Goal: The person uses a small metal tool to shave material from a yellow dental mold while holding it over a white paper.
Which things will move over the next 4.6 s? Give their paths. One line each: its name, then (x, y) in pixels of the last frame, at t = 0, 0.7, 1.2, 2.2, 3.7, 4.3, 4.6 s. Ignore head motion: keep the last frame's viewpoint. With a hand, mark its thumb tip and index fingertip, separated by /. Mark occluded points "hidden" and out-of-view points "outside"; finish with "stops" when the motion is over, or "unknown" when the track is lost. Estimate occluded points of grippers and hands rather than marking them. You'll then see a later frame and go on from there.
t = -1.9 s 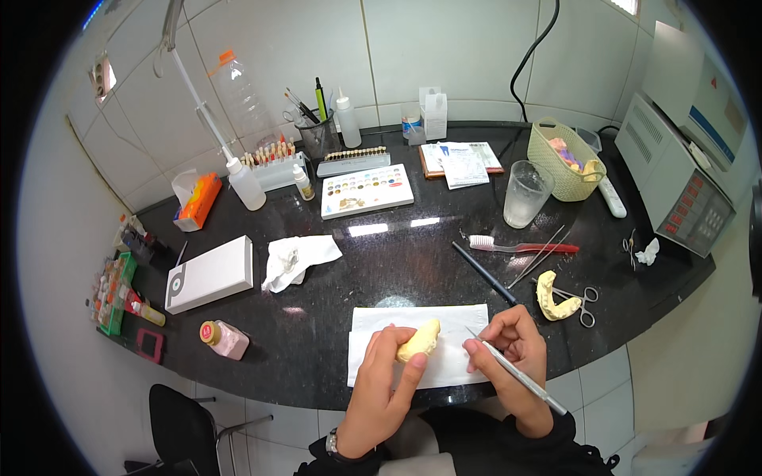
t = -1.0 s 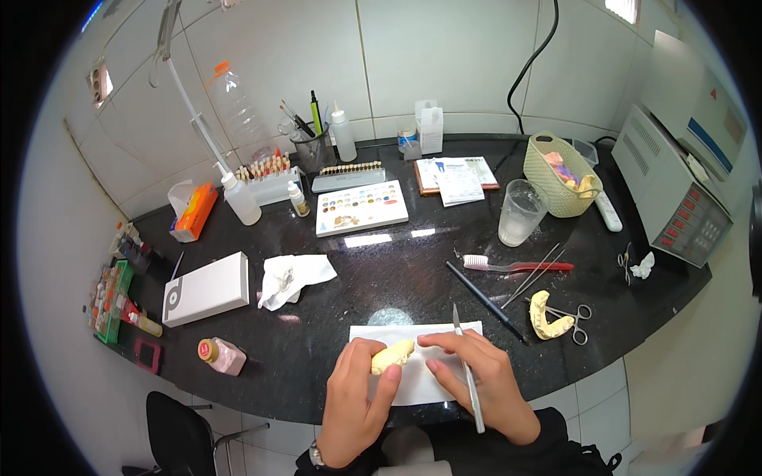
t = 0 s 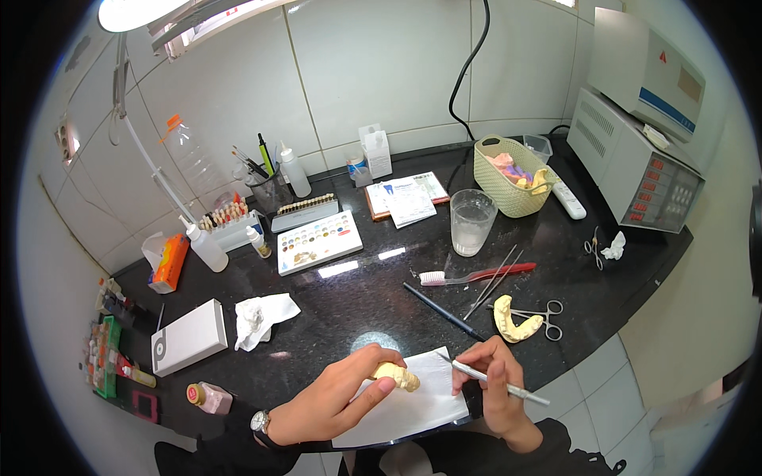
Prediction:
yellow dental mold: (396, 376) (402, 401) stops
small metal carving knife: (494, 381) (484, 408) (467, 411) (465, 416) (457, 426) stops
left hand: (393, 380)/(402, 366) (402, 412)/(410, 390) (403, 413)/(411, 385) (402, 415)/(408, 388) (402, 413)/(405, 390) stops
right hand: (492, 364)/(463, 359) (452, 407)/(457, 397) (432, 412)/(435, 398) (432, 415)/(439, 408) (421, 420)/(429, 412) stops

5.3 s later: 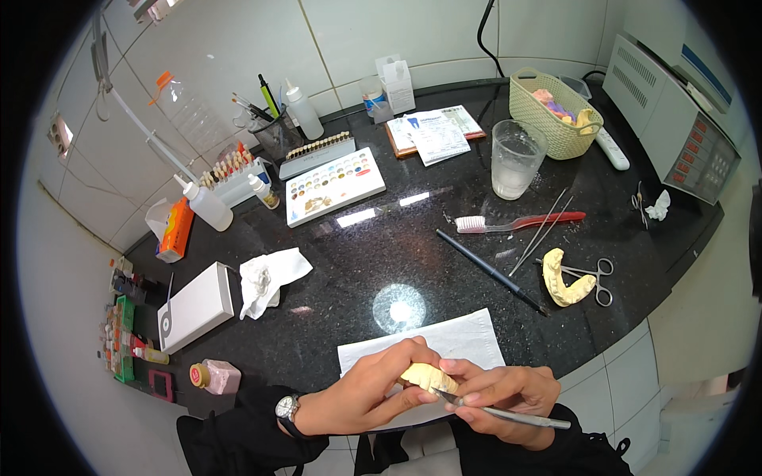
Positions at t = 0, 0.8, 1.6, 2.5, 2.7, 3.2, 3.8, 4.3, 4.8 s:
left hand: (438, 402)/(437, 366) (435, 394)/(437, 366) (435, 393)/(437, 365) (436, 393)/(438, 365) (435, 394)/(440, 366) (435, 408)/(447, 380) stops
right hand: (457, 405)/(469, 398) (460, 403)/(472, 395) (460, 403)/(471, 396) (458, 405)/(469, 397) (462, 405)/(473, 394) (470, 413)/(480, 401) (473, 409)/(474, 396) stops

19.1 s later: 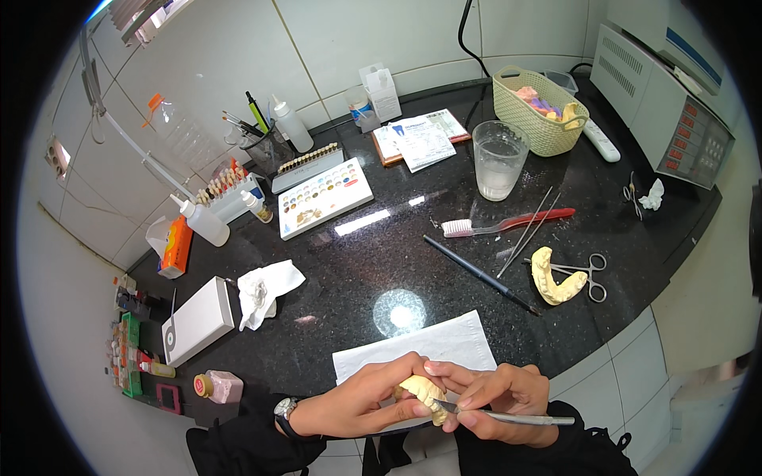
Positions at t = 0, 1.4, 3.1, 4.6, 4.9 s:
yellow dental mold: (425, 395) (425, 394) (390, 375) (391, 374) (397, 376)
small metal carving knife: (504, 416) (507, 411) (507, 404) (556, 425) (540, 256)
left hand: (429, 408)/(430, 389) (430, 410)/(437, 385) (395, 409)/(397, 382) (380, 387)/(383, 362) (383, 388)/(388, 363)
right hand: (465, 417)/(463, 407) (467, 414)/(465, 403) (467, 385)/(477, 377) (528, 374)/(489, 350) (518, 235)/(517, 226)

